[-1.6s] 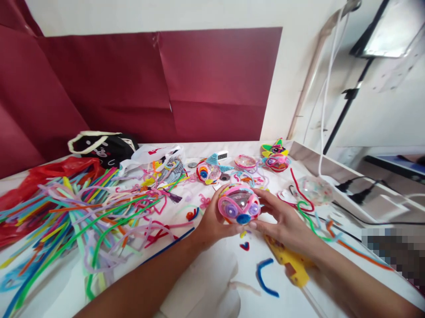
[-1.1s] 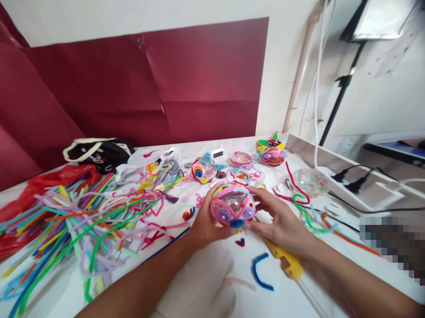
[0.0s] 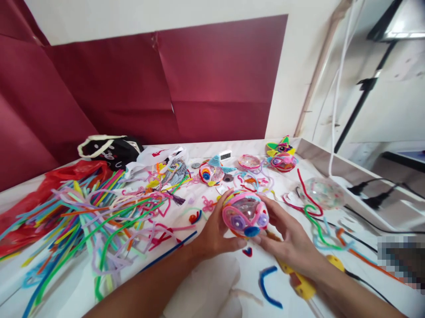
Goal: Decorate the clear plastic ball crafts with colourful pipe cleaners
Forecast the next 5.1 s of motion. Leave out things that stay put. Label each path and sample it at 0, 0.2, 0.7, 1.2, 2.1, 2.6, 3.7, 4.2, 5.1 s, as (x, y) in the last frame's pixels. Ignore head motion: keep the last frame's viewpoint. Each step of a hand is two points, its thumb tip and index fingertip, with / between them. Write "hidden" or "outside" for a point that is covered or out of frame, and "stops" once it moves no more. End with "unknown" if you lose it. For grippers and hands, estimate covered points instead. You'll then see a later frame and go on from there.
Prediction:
clear plastic ball craft with pink pipe-cleaner eyes and blue nose: (245, 215) (245, 212) (249, 212) (253, 217) (253, 210) (255, 214) (258, 214) (257, 211) (251, 207)
left hand: (247, 246)/(235, 190) (243, 242)/(234, 192) (245, 245)/(232, 193) (252, 258)/(236, 196) (250, 238)/(236, 197) (252, 242)/(236, 200) (249, 240)/(239, 197) (249, 242)/(239, 198) (242, 222)/(237, 196)
right hand: (253, 235)/(256, 197) (254, 232)/(256, 197) (256, 233)/(257, 205) (254, 242)/(255, 209) (254, 229)/(254, 206) (251, 239)/(255, 209) (255, 230)/(260, 201) (258, 220)/(258, 194) (257, 218)/(267, 201)

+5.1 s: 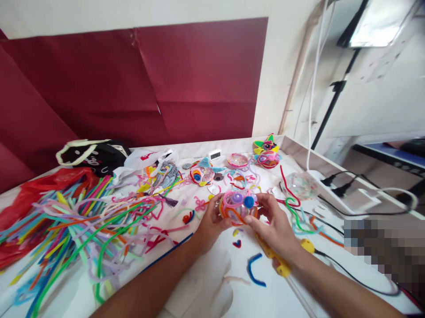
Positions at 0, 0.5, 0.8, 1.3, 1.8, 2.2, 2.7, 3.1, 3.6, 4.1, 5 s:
clear plastic ball craft with pink pipe-cleaner eyes and blue nose: (238, 206) (240, 207) (241, 208) (240, 209) (237, 214) (236, 220) (237, 220) (236, 222) (236, 224) (235, 225) (238, 221)
left hand: (231, 221)/(226, 197) (232, 221)/(227, 197) (232, 223)/(228, 198) (217, 202)/(223, 196) (214, 201)/(226, 201) (212, 200)/(224, 200) (219, 213)/(226, 206) (221, 215)/(226, 197) (220, 217)/(227, 199) (220, 218)/(229, 200) (217, 215)/(230, 200)
right hand: (243, 216)/(252, 200) (238, 224)/(251, 197) (238, 225)/(252, 197) (241, 226)/(254, 197) (240, 235)/(252, 201) (239, 242)/(250, 205) (238, 243)/(250, 206) (238, 243)/(248, 206) (239, 243)/(245, 209) (241, 242)/(244, 210) (240, 241)/(249, 207)

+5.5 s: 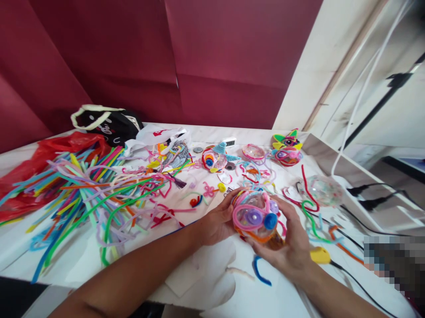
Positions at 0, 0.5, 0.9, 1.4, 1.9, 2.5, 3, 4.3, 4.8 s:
clear plastic ball craft with pink pipe-cleaner eyes and blue nose: (256, 216) (258, 218) (261, 217) (258, 215) (256, 204) (248, 188) (245, 193) stops
left hand: (236, 209)/(246, 191) (234, 211)/(241, 194) (227, 231)/(251, 191) (253, 259)/(253, 190) (256, 233)/(242, 184) (250, 195)/(248, 180) (241, 190)/(246, 186) (244, 202)/(243, 188) (244, 201)/(242, 180)
right hand: (250, 233)/(272, 201) (251, 236)/(277, 206) (252, 235)/(285, 207) (251, 233)/(281, 205) (249, 226)/(276, 195) (250, 210)/(264, 179) (264, 193)/(258, 189) (250, 203)/(254, 189) (248, 205)/(253, 183)

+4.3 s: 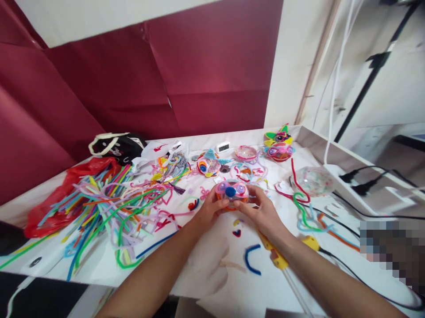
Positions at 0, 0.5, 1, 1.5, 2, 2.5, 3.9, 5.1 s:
left hand: (230, 201)/(230, 188) (227, 199)/(228, 181) (225, 195)/(226, 179) (223, 200)/(223, 177) (222, 206)/(223, 180) (227, 214)/(224, 179) (234, 215)/(227, 180) (226, 204)/(231, 185)
right hand: (234, 201)/(241, 188) (232, 203)/(240, 182) (232, 205)/(241, 180) (232, 211)/(243, 180) (232, 214)/(241, 184) (233, 214)/(242, 184) (233, 213)/(241, 184) (236, 212)/(240, 182)

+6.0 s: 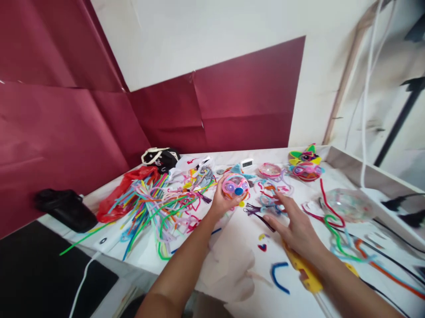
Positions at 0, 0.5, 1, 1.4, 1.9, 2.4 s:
clear plastic ball craft with pink pipe-cleaner eyes and blue nose: (235, 187) (225, 179) (231, 185) (229, 187) (229, 187) (234, 187)
left hand: (241, 200)/(229, 177) (229, 188)/(221, 173) (233, 195)/(224, 177) (228, 191)/(224, 180) (228, 190)/(225, 180) (233, 193)/(226, 178)
right hand: (267, 215)/(274, 193) (267, 216)/(270, 196) (271, 212)/(276, 192) (273, 210)/(279, 192) (301, 228)/(300, 227) (312, 287)/(318, 274)

